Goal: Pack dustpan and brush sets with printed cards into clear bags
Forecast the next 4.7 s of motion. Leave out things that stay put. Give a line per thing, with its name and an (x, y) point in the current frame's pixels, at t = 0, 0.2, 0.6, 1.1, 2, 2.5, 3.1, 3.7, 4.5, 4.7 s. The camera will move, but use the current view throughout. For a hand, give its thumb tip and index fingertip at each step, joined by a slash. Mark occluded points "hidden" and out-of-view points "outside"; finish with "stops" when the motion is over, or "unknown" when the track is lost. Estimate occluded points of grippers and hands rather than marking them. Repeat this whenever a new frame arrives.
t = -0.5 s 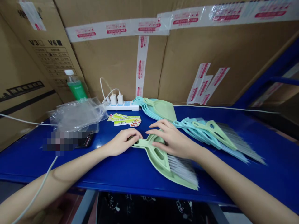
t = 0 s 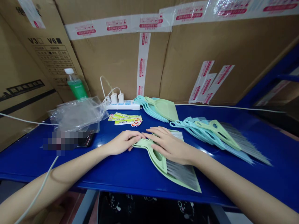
light green dustpan: (172, 163) (171, 163) (170, 164) (170, 164) (169, 162) (169, 162) (169, 162) (158, 156) (150, 152) (150, 152)
green brush with gray bristles: (167, 158) (166, 158) (164, 159) (164, 159) (163, 158) (163, 158) (163, 157) (153, 153) (146, 149) (146, 149)
left hand: (143, 138)/(145, 141) (143, 137)/(146, 141) (145, 138)/(147, 143) (144, 138)/(147, 142) (144, 139)/(148, 143) (145, 139)/(148, 144) (144, 141)/(148, 142) (132, 139)/(134, 144) (127, 130)/(130, 133) (133, 129)/(138, 128)
right hand: (150, 147)/(140, 137) (148, 152)/(140, 135) (147, 150)/(139, 134) (148, 149)/(141, 136) (151, 147)/(141, 144) (150, 148)/(141, 144) (151, 145)/(140, 143) (155, 139)/(147, 136) (157, 136)/(150, 134) (157, 136)/(149, 134)

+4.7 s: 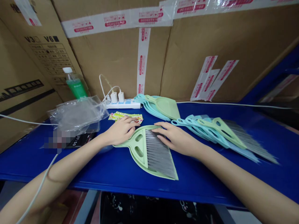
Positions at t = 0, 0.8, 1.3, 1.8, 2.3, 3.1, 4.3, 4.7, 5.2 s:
yellow-green printed card: (131, 119) (133, 121) (140, 122) (156, 132) (154, 142) (156, 152) (159, 153) stops
left hand: (134, 128)/(139, 127) (138, 129)/(138, 125) (139, 134)/(142, 126) (135, 126)/(138, 125) (136, 126)/(138, 130) (136, 125)/(140, 123) (137, 136)/(143, 135) stops
right hand: (158, 135)/(151, 133) (159, 135)/(150, 133) (159, 133)/(152, 130) (158, 141)/(161, 147) (159, 155)/(162, 160) (155, 173)/(144, 135) (158, 173)/(147, 135) (158, 173)/(149, 135) (159, 177)/(148, 136)

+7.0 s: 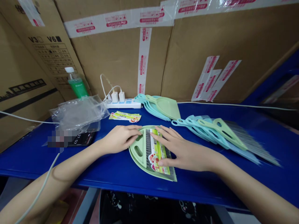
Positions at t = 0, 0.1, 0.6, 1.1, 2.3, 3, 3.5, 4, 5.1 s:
light green dustpan: (150, 152) (150, 152) (150, 152) (150, 152) (150, 152) (150, 152) (150, 152) (150, 153) (156, 153)
green brush with gray bristles: (146, 149) (146, 149) (146, 149) (146, 149) (146, 149) (146, 149) (146, 149) (147, 149) (154, 150)
yellow-green printed card: (159, 152) (159, 153) (159, 151) (159, 151) (159, 153) (159, 153) (159, 153) (159, 154) (165, 156)
left hand: (136, 136)/(142, 137) (136, 136)/(142, 136) (136, 136)/(142, 136) (136, 137)/(142, 136) (136, 137)/(142, 137) (136, 137)/(142, 137) (136, 137)/(142, 137) (137, 137)/(142, 137) (108, 118)/(112, 119)
right hand: (155, 165)/(148, 133) (155, 162)/(149, 134) (158, 141)/(154, 125) (157, 149)/(152, 131) (163, 128)/(155, 126) (165, 128)/(158, 125) (166, 130)/(161, 126) (163, 129)/(154, 125) (168, 127)/(163, 132)

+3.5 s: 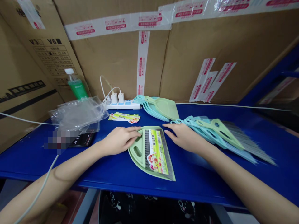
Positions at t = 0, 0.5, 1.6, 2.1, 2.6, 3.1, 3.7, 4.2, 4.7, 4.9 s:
light green dustpan: (149, 152) (149, 153) (155, 154) (156, 154) (156, 154) (166, 156) (162, 149) (163, 153) (167, 157) (167, 157)
green brush with gray bristles: (145, 149) (146, 150) (153, 150) (153, 151) (153, 151) (162, 153) (159, 145) (160, 149) (164, 152) (164, 152)
yellow-green printed card: (157, 153) (158, 154) (164, 156) (165, 156) (165, 157) (175, 159) (171, 154) (173, 157) (177, 160) (177, 160)
clear plastic bag: hidden hidden (81, 115) (80, 118) (89, 125) (101, 128) (112, 138) (114, 140) (116, 139) (117, 136)
left hand: (135, 138)/(141, 137) (136, 138)/(141, 138) (107, 119)/(111, 119) (100, 117)/(104, 118) (114, 129)/(116, 132) (122, 143)/(123, 147) (129, 168)/(131, 164) (134, 161)/(129, 166) (142, 154)/(137, 157) (141, 150)/(135, 153)
right hand: (165, 130)/(160, 127) (161, 130)/(153, 125) (166, 128)/(161, 133) (167, 128)/(163, 133) (162, 128)/(157, 131) (170, 128)/(167, 133) (174, 126)/(170, 130) (176, 128)/(173, 134) (178, 129)/(174, 136) (178, 129)/(176, 136)

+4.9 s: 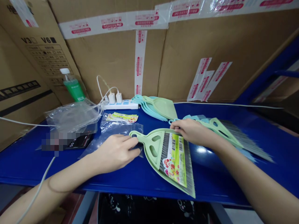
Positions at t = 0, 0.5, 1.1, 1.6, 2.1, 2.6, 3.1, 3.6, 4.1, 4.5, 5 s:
light green dustpan: (166, 157) (166, 158) (172, 160) (163, 158) (162, 157) (161, 157) (157, 158) (153, 157) (155, 157) (153, 158) (151, 159)
green brush with gray bristles: (163, 152) (162, 153) (167, 155) (160, 152) (159, 151) (157, 151) (154, 152) (150, 151) (151, 151) (150, 153) (148, 154)
yellow-green printed card: (175, 160) (175, 161) (182, 163) (172, 161) (171, 161) (169, 160) (166, 161) (162, 160) (163, 160) (161, 162) (159, 163)
clear plastic bag: (114, 138) (116, 141) (115, 142) (120, 141) (120, 140) (126, 146) (130, 150) (128, 150) (128, 150) (131, 152) (133, 155)
left hand: (140, 151)/(133, 154) (145, 164)/(132, 162) (140, 149)/(131, 152) (149, 177)/(134, 165) (142, 166)/(134, 166) (149, 172)/(140, 173) (151, 182)/(145, 182) (153, 193)/(146, 188) (107, 129)/(109, 132) (118, 131)/(119, 138) (124, 132)/(119, 139)
right hand: (176, 129)/(174, 135) (178, 129)/(175, 137) (181, 130)/(179, 138) (176, 129)/(173, 137) (175, 129)/(172, 136) (173, 129)/(170, 135) (170, 131)/(166, 136) (169, 131)/(164, 136) (169, 130)/(165, 136) (168, 131)/(164, 137) (166, 134)/(160, 138)

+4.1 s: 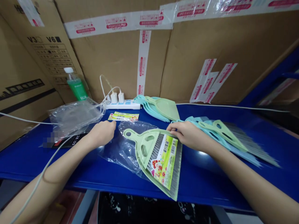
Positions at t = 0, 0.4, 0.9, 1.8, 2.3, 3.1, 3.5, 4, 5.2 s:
light green dustpan: (156, 157) (155, 159) (153, 160) (146, 156) (145, 149) (143, 144) (140, 142) (140, 142) (143, 142)
green brush with gray bristles: (153, 152) (151, 153) (150, 155) (143, 151) (141, 144) (140, 140) (138, 139) (137, 139) (141, 139)
yellow-green printed card: (164, 161) (163, 163) (161, 164) (153, 159) (151, 152) (150, 146) (147, 145) (146, 144) (150, 143)
clear plastic bag: (130, 149) (133, 152) (134, 154) (137, 155) (141, 152) (144, 149) (144, 149) (144, 147) (148, 147)
left hand: (109, 128)/(111, 131) (120, 130)/(120, 137) (125, 131)/(121, 139) (119, 131)/(119, 136) (116, 129)/(117, 134) (113, 127)/(115, 132) (110, 126)/(113, 128) (112, 124)/(112, 125) (119, 125)/(117, 124)
right hand: (172, 131)/(167, 137) (171, 132)/(166, 137) (168, 134)/(162, 138) (162, 135)/(157, 135) (166, 135)/(160, 134) (166, 138)/(160, 127) (167, 140)/(163, 129) (165, 138)/(161, 127) (166, 135)/(162, 124)

